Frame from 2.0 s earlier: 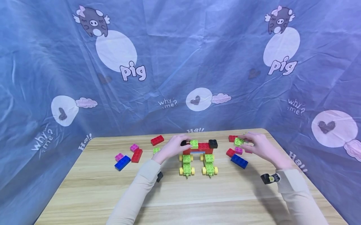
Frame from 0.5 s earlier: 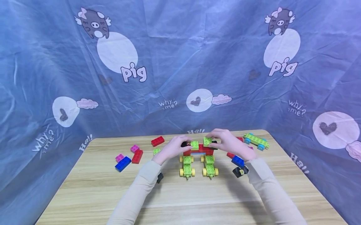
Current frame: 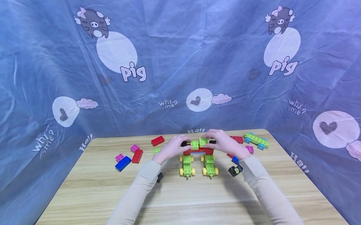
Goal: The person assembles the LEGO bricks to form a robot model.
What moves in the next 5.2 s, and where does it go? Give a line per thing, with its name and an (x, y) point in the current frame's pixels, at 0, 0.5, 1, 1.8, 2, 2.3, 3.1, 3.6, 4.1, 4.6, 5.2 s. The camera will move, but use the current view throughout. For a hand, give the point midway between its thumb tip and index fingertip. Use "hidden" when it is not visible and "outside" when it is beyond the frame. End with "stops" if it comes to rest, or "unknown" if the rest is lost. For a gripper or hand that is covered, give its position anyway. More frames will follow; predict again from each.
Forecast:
left hand: (197, 145) (197, 145) (197, 145) (197, 145) (197, 145) (197, 145) (197, 145) (197, 146) (193, 144) (181, 145) (153, 154)

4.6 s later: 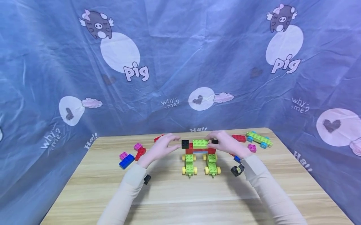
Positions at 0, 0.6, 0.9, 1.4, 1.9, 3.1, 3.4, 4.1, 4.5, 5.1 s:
long blue brick: (127, 161) (127, 161) (127, 161) (126, 160) (126, 163) (127, 166) (127, 167) (135, 161) (143, 158) (159, 144)
left hand: (183, 143) (156, 152) (143, 157) (131, 163) (128, 166) (124, 170) (124, 169) (132, 164) (140, 160) (156, 146)

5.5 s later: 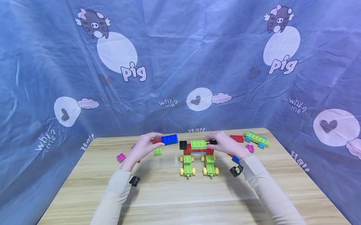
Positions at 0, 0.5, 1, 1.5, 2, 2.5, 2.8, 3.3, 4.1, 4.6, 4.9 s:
long blue brick: (169, 139) (183, 137) (192, 138) (196, 139) (198, 140) stops
left hand: (167, 142) (181, 139) (191, 139) (194, 139) (196, 141) stops

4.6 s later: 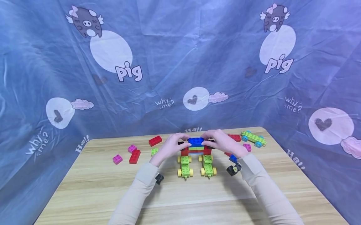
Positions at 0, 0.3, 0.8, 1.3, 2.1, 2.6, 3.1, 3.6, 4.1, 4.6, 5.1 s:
long blue brick: (233, 159) (233, 159) (233, 159) (233, 159) (233, 159) (233, 159) (233, 159) (236, 161) (236, 164) (237, 165) (237, 162)
right hand: (205, 143) (205, 143) (205, 143) (205, 143) (213, 142) (228, 148) (241, 157) (246, 163) (246, 165) (247, 166) (248, 162)

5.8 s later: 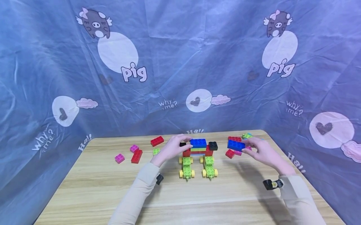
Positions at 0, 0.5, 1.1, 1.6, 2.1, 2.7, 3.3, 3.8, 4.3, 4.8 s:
long blue brick: (236, 146) (226, 140) (213, 138) (207, 139) (202, 140) (199, 139) stops
right hand: (247, 148) (236, 142) (223, 140) (216, 140) (212, 140) (209, 140) stops

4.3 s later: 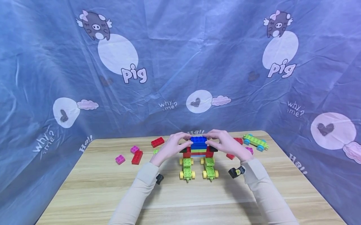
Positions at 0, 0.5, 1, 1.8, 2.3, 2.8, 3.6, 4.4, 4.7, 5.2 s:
left hand: (196, 141) (196, 142) (196, 141) (196, 142) (196, 142) (196, 142) (196, 142) (179, 143) (166, 147) (146, 159)

